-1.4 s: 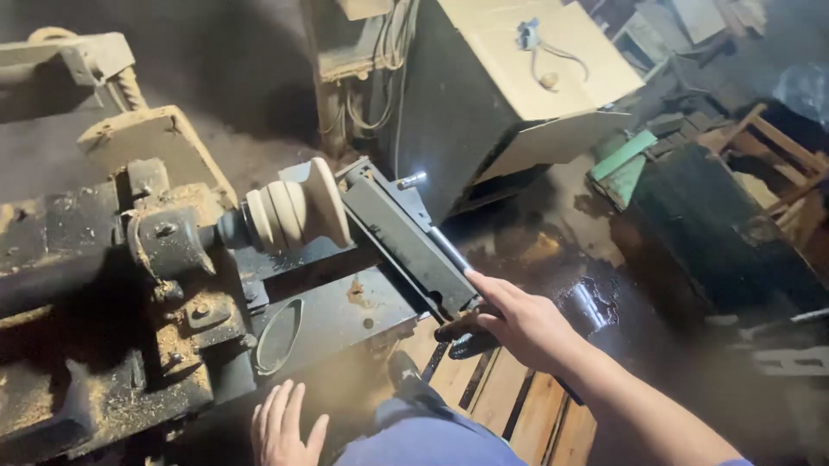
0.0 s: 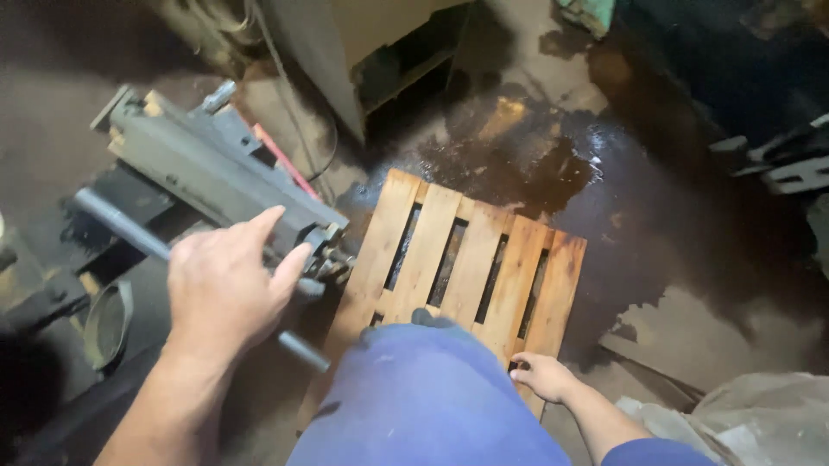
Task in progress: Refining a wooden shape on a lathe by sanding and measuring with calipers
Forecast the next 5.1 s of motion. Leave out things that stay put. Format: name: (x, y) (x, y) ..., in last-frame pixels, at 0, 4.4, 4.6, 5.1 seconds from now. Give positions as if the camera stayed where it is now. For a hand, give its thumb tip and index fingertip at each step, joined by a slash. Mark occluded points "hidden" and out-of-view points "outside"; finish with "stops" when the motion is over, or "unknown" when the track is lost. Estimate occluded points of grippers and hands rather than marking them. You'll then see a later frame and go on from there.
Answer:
steel lever handle: (181, 261) hidden (166, 245) (166, 245)
left hand: (305, 248)/(275, 211) (258, 8)/(221, 5) outside outside
right hand: (510, 371)/(512, 361) outside outside outside

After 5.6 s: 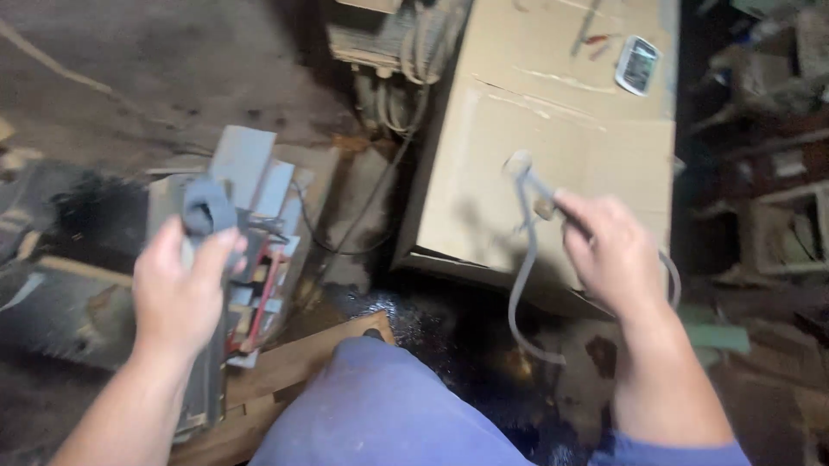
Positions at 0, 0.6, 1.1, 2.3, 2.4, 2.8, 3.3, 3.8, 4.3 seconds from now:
metal spring calipers: (563, 246) (598, 210) (523, 139) outside outside hidden hidden hidden hidden
curled gray sandpaper strip: (207, 211) (278, 350) (278, 359) outside outside outside outside outside outside
left hand: (228, 233)/(230, 231) (287, 366)/(279, 353) (288, 374)/(285, 363) outside outside outside outside outside outside
right hand: (572, 230)/(558, 198) (618, 201)/(616, 186) (542, 156)/(565, 132) outside outside outside outside outside outside

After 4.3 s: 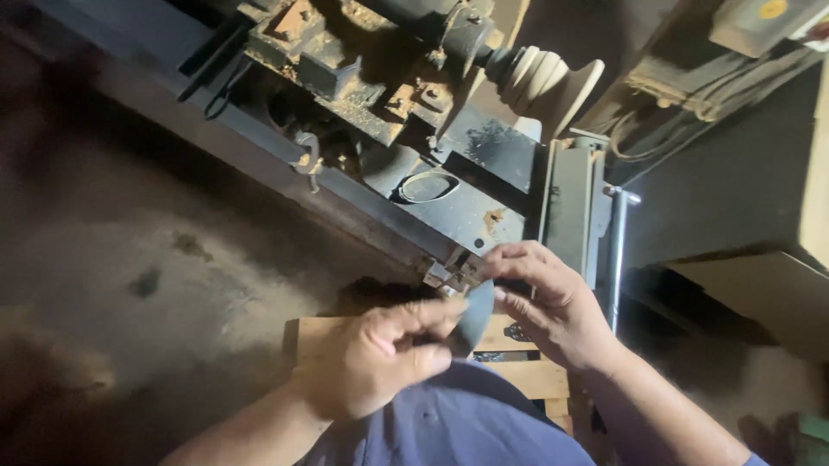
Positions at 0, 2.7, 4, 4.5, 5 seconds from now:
curled gray sandpaper strip: (473, 317) (438, 266) (462, 221) (470, 213) (503, 158)
left hand: (443, 356)/(468, 308) (361, 259)/(402, 243) (464, 222)/(466, 227) (453, 223)/(491, 199) (491, 185)/(500, 173)
right hand: (496, 294)/(482, 278) (446, 163)/(446, 167) (452, 233)/(462, 225) (488, 221)/(491, 209) (518, 140)/(526, 140)

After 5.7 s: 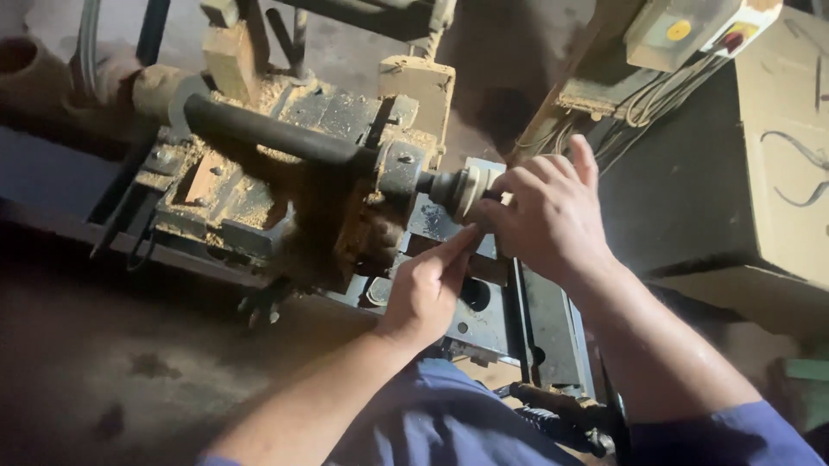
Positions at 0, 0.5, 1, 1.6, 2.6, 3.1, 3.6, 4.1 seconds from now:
curled gray sandpaper strip: (482, 227) (467, 209) (476, 207) (482, 206) (482, 209) (464, 185) (464, 183) (480, 193)
left hand: (464, 258)/(472, 229) (459, 223)/(458, 192) (462, 229)/(473, 202) (473, 226)/(479, 203) (474, 222)/(480, 203) (454, 212)/(459, 196) (453, 216)/(460, 190) (469, 224)/(473, 204)
right hand: (476, 206)/(497, 191) (476, 216)/(471, 199) (483, 216)/(472, 188) (487, 215)/(485, 188) (483, 209)/(477, 191) (464, 186)/(472, 165) (462, 179)/(471, 165) (485, 179)/(482, 168)

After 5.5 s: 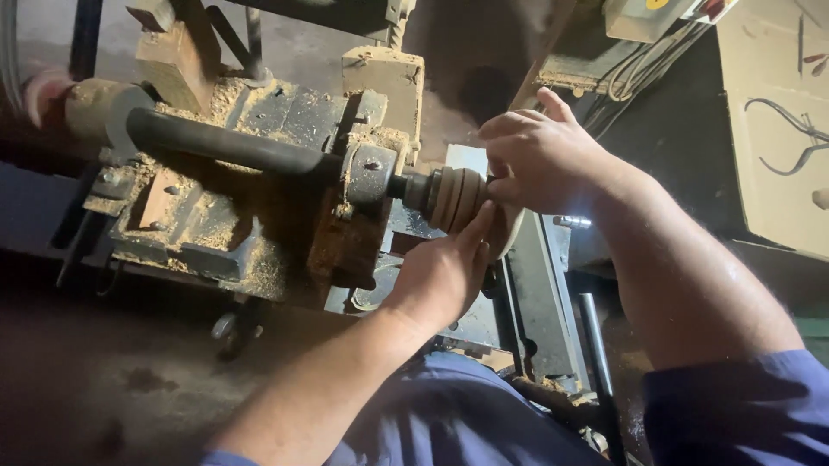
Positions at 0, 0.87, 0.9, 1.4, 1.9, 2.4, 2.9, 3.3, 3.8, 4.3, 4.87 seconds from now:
curled gray sandpaper strip: (495, 201) (501, 213) (502, 213) (494, 209) (485, 206) (487, 205) (460, 191) (492, 208) (498, 225) (525, 261) (513, 262)
left hand: (483, 250)/(489, 207) (479, 261)/(497, 218) (479, 261)/(497, 220) (475, 261)/(493, 219) (458, 256)/(478, 216) (464, 261)/(485, 213) (434, 239)/(439, 195) (467, 259)/(486, 217) (476, 263)/(493, 220) (513, 311)/(526, 297) (507, 311)/(505, 320)
right hand: (491, 194)/(506, 185) (503, 205)/(504, 202) (505, 204)/(504, 203) (492, 203)/(497, 190) (486, 199)/(490, 185) (483, 203)/(489, 186) (462, 186)/(462, 175) (487, 198)/(478, 167) (500, 204)/(476, 159) (542, 250)/(555, 255) (516, 279)/(505, 246)

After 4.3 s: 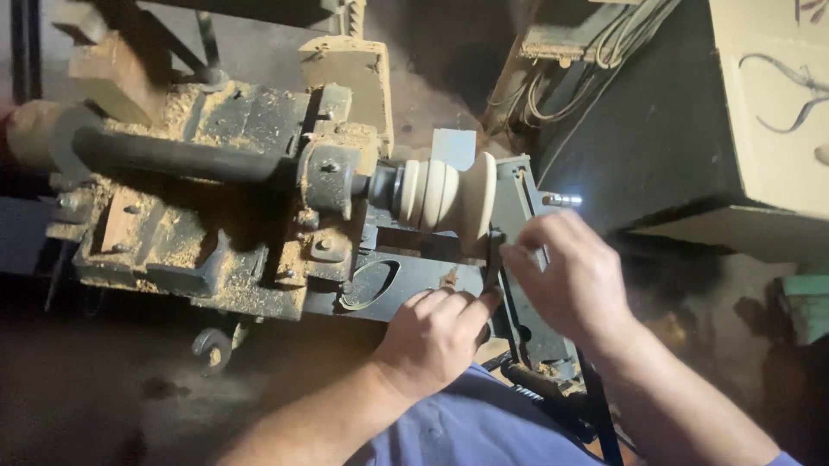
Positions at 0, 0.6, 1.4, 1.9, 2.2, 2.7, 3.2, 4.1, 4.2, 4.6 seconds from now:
curled gray sandpaper strip: (494, 259) (488, 258) (485, 247) (487, 251) (489, 253) (489, 254) (497, 266) (496, 270) (497, 272) (500, 284)
left hand: (484, 312)/(498, 297) (484, 309)/(483, 318) (507, 330)/(495, 309) (510, 343)/(503, 322) (505, 353)/(503, 332) (501, 355)/(522, 324) (506, 365)/(526, 341) (510, 368)/(526, 340) (508, 369)/(523, 342) (508, 377)/(517, 354)
right hand: (511, 246)/(523, 251) (491, 276)/(479, 241) (500, 272)/(472, 222) (508, 287)/(475, 235) (508, 289)/(476, 237) (504, 286)/(473, 229) (507, 302)/(480, 241) (505, 291)/(461, 237) (507, 295)/(461, 237) (506, 308)/(468, 239)

